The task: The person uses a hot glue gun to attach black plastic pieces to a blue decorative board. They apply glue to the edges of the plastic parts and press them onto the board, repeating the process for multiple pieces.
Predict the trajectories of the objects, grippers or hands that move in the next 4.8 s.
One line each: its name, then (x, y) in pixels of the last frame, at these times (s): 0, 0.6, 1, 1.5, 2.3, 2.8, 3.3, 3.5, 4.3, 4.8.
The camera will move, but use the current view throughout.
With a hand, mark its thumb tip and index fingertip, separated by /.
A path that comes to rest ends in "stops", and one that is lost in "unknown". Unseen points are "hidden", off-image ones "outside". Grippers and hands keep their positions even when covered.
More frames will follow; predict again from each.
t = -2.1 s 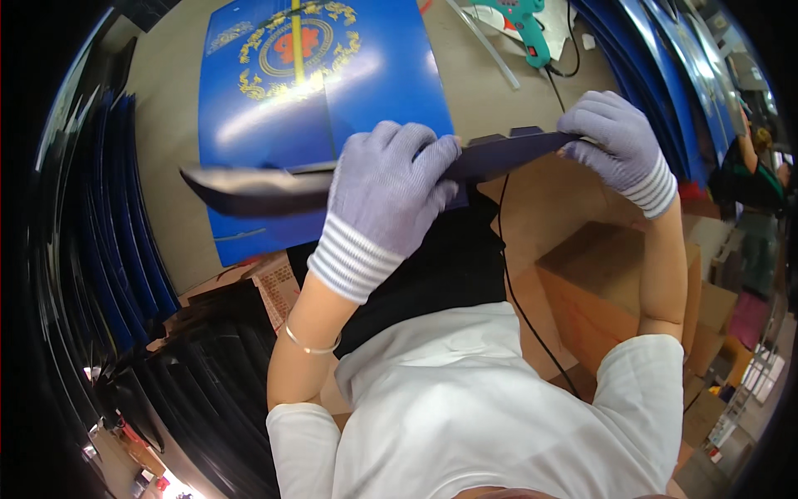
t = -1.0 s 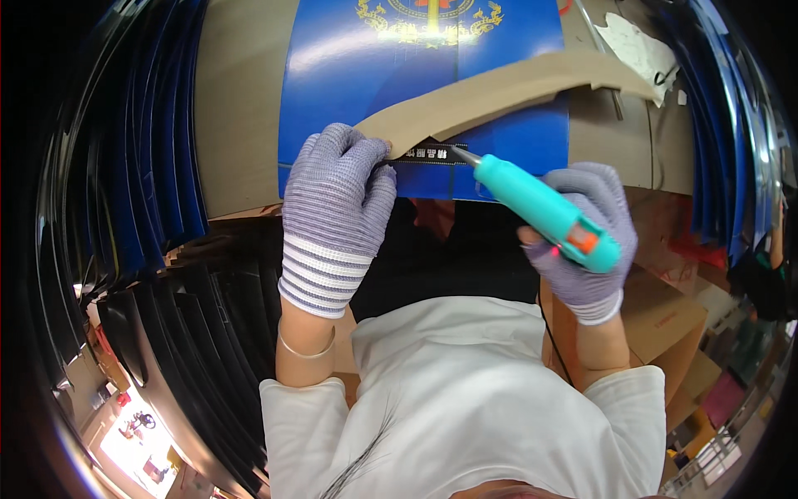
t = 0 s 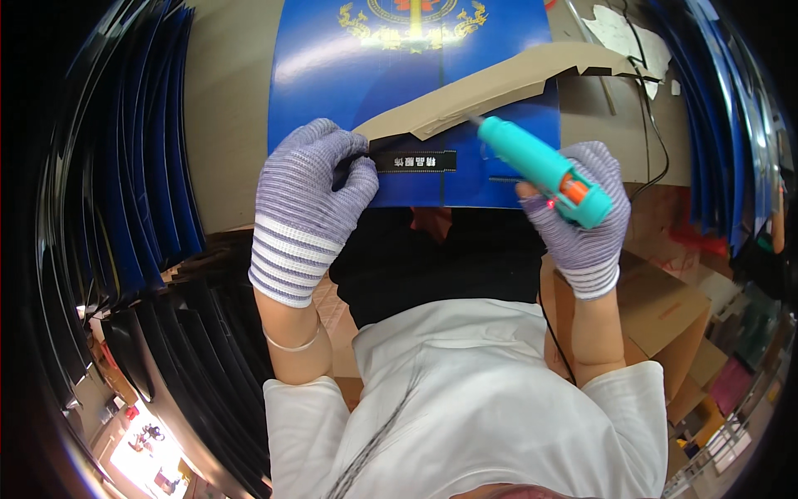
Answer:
teal hot glue gun: (544, 170) (531, 75) (512, 62) (498, 44) (512, 40) (493, 50) (514, 46) (523, 45) (524, 53) (510, 53)
dark curved strip with tan backing: (484, 91) (435, 89) stops
long translucent glue stick: (586, 35) (586, 35) (580, 8) (644, 95) (698, 139) (687, 137) hidden (695, 167) (654, 143) (646, 119)
left hand: (362, 167)/(358, 153) (533, 152)/(529, 122) (505, 130)/(521, 99) (509, 119)/(524, 86) (527, 111)/(542, 76) (517, 114)/(518, 79) (525, 110)/(527, 82) (533, 115)/(538, 86) (535, 119)/(501, 75) (539, 130)/(508, 81)
right hand: (510, 187)/(543, 174) (602, 97)/(570, 65) outside (679, 141)/(682, 89) (723, 155)/(716, 126) (689, 147)/(679, 115) unknown

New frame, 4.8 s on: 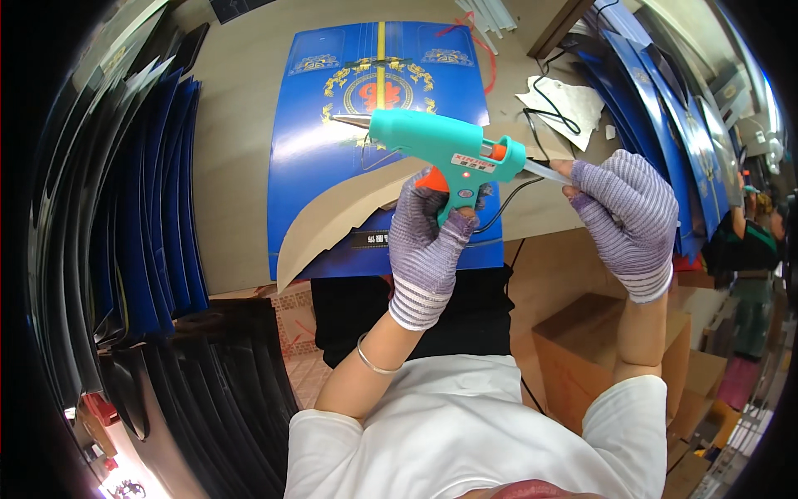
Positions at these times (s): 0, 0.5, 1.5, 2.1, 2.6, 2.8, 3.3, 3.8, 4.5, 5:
teal hot glue gun: (449, 150) (516, 143) (474, 217) (481, 221) (472, 218) (460, 215) (488, 209) (507, 197) (395, 164) (392, 168)
dark curved strip with tan backing: (384, 185) (384, 185) (429, 163) (404, 165) (421, 162) (418, 163) (431, 142) stops
long translucent glue stick: (559, 177) (662, 204) (608, 298) (618, 326) (611, 318) (587, 300) (608, 295) (591, 312) (543, 191) (524, 207)
left hand: (473, 206)/(451, 170) (536, 210)/(523, 172) (347, 204)/(349, 192) (578, 292)/(589, 245) (354, 193)/(362, 168) (354, 183)/(359, 170) (402, 201)/(401, 182) (496, 247)/(473, 200) (408, 211)/(392, 181) (403, 219)/(393, 184)
right hand: (573, 186)/(566, 161) (555, 241)/(573, 188) (454, 241)/(477, 228) (466, 250)/(485, 228) (455, 241)/(476, 227) (438, 236)/(466, 223) (469, 230)/(490, 205) (505, 261)/(521, 185) (572, 252)/(568, 240) (574, 252)/(571, 230)

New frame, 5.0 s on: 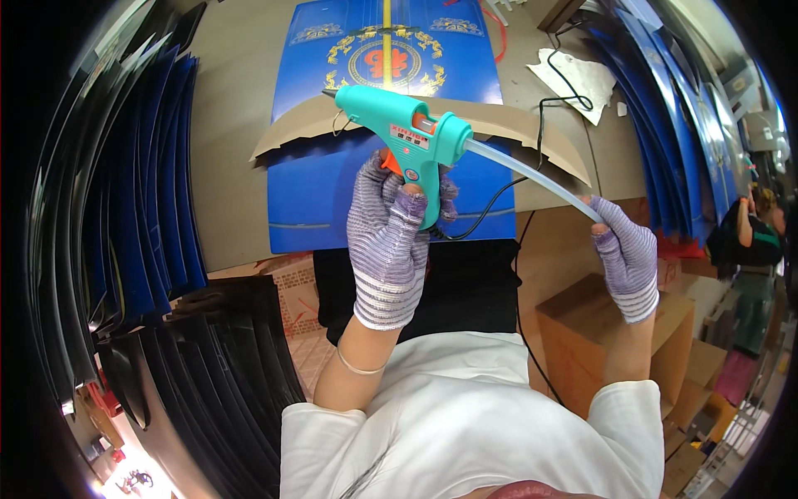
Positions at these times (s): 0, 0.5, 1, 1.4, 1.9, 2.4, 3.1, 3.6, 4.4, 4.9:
teal hot glue gun: (404, 130) (456, 149) (452, 145) (462, 157) (464, 144) (474, 129) (522, 163) (485, 162) (522, 153) (544, 146)
dark curved strip with tan backing: (443, 107) (443, 107) (443, 107) (443, 107) (443, 107) (443, 107) (431, 117) stops
long translucent glue stick: (539, 177) (569, 191) (548, 174) (552, 168) (562, 164) (582, 154) (611, 189) (614, 230) (624, 204) (643, 204)
left hand: (416, 182)/(403, 148) (464, 203)/(410, 157) (466, 202)/(411, 158) (487, 214)/(454, 168) (480, 194)/(450, 158) (502, 190)/(478, 151) (340, 129)/(349, 116) (350, 159)/(352, 147) stops
right hand: (590, 225)/(585, 203) (566, 202)/(567, 180) (548, 187)/(551, 167) (547, 184)/(550, 163) (555, 179)/(557, 157) (575, 228)/(589, 198) (504, 191)/(508, 171) (462, 184)/(490, 175) (493, 172)/(515, 157) (519, 162)/(539, 150)

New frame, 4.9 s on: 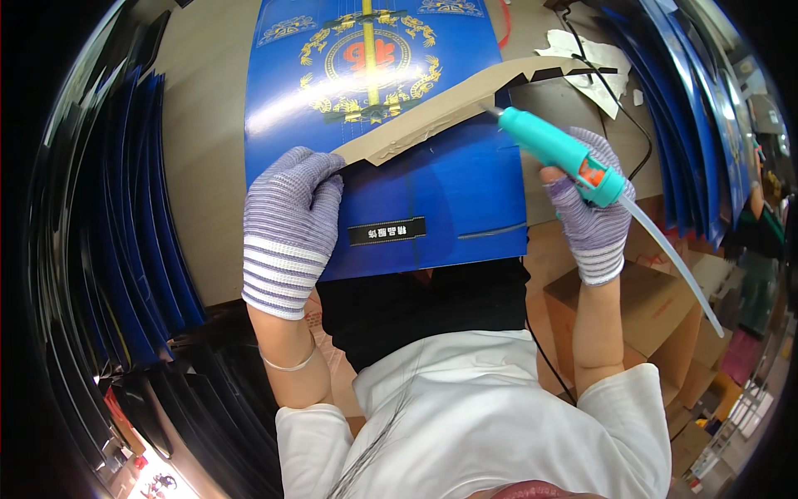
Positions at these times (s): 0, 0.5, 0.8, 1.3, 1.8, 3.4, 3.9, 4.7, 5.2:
teal hot glue gun: (561, 153) (560, 160) (532, 184) (545, 177) (564, 168) (618, 86) stops
dark curved strip with tan backing: (430, 120) (441, 115) (441, 115) (425, 120) (425, 119) (403, 166) (516, 36) (424, 190) (428, 249)
long translucent glue stick: (680, 262) (678, 268) (659, 310) (668, 288) (674, 277) (713, 175) stops
blue board with gold emblem: (378, 106) (378, 106) (378, 106) (378, 106) (378, 106) (378, 106) (379, 91) (370, 92) (370, 92)
left hand: (330, 178)/(332, 159) (374, 190)/(360, 136) (620, 266)/(635, 217) (345, 152)/(347, 128) (341, 146)/(342, 127) (295, 207)/(296, 158) (461, 243)/(446, 176) (357, 232)/(345, 182) (359, 282)/(363, 268)
right hand: (530, 172)/(553, 154) (529, 174)/(549, 152) (526, 214)/(547, 183) (514, 190)/(537, 174) (527, 180)/(561, 188) (506, 127)/(480, 82) (544, 114)/(549, 72) (515, 185)/(501, 150) (515, 226)/(500, 222)

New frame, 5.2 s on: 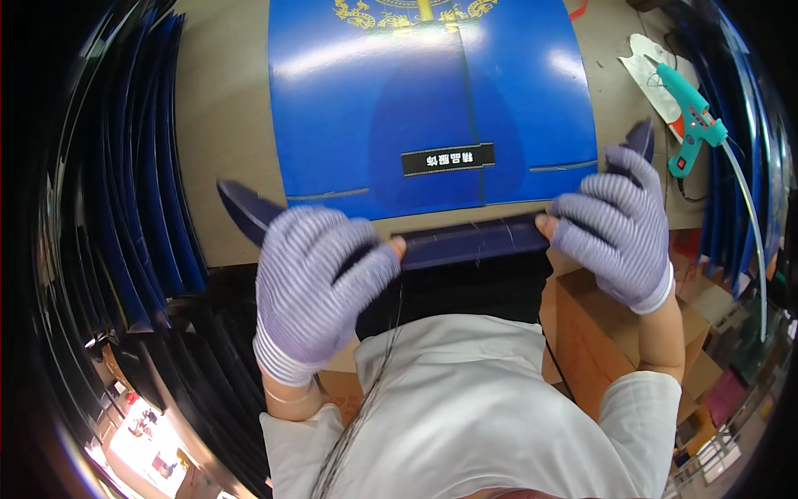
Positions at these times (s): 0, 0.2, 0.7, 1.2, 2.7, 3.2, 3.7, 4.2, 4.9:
dark curved strip with tan backing: (469, 242) (453, 206) (453, 202) (453, 201) (443, 200) (443, 203) (462, 248) (453, 239) (459, 238)
blue board with gold emblem: (430, 52) (430, 52) (430, 52) (430, 52) (430, 52) (430, 52) (441, 87) (444, 86) (441, 69)
left hand: (386, 266)/(393, 253) (366, 235)/(379, 214) (367, 229)/(380, 206) (369, 226)/(384, 201) (383, 232)/(383, 197) (383, 241)/(379, 202) (372, 277)/(377, 244) (325, 219)/(340, 193) (368, 172)/(346, 117)
right hand: (563, 232)/(551, 226) (547, 202)/(532, 193) (546, 209)/(535, 187) (535, 218)/(530, 187) (533, 199)/(495, 186) (516, 203)/(494, 190) (574, 239)/(560, 227) (570, 195)/(546, 181) (538, 166)/(545, 103)

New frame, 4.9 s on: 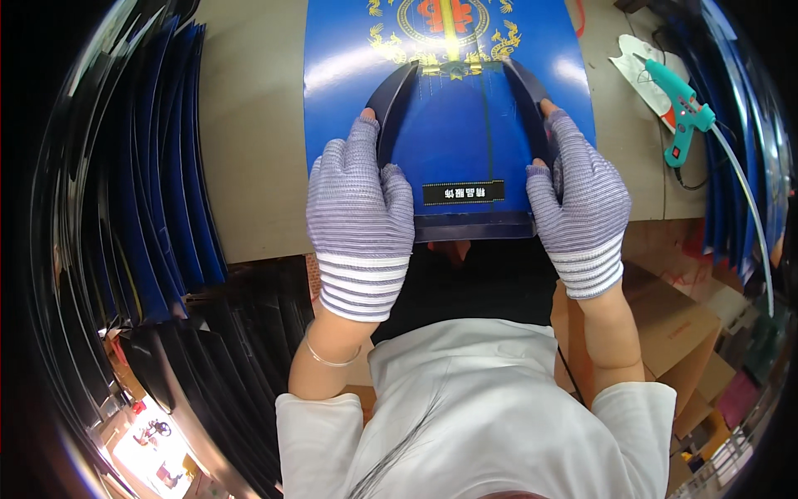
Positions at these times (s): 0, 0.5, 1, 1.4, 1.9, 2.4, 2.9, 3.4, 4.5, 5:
teal hot glue gun: (681, 104) (681, 104) (681, 104) (681, 104) (645, 48) (698, 52) (524, 177) (491, 218) (584, 128) (566, 131)
dark curved strip with tan backing: (471, 227) (467, 224) (461, 255) (471, 257) (465, 255) (467, 254) (461, 259) (470, 261) (369, 254) (369, 254)
long translucent glue stick: (754, 212) (754, 212) (754, 212) (754, 212) (729, 167) (748, 147) (684, 130) (648, 149) (716, 204) (722, 196)
blue board with gold emblem: (451, 75) (450, 92) stops
left hand: (387, 168)/(368, 117) (422, 101)/(402, 91) (416, 118)/(398, 116) (364, 169)/(350, 146) (343, 168)/(341, 144) (344, 166)/(345, 143) (333, 166)/(335, 143) (339, 165)/(336, 138) (508, 201)/(494, 141) (491, 233)/(469, 144)
right hand: (542, 161)/(544, 102) (492, 108)/(503, 82) (449, 107)/(468, 111) (698, 137)/(702, 128) (641, 64)/(655, 79) (687, 81)/(658, 51) (525, 214)/(526, 164) (493, 246)/(512, 196) (641, 140)/(557, 139) (593, 153)/(570, 122)

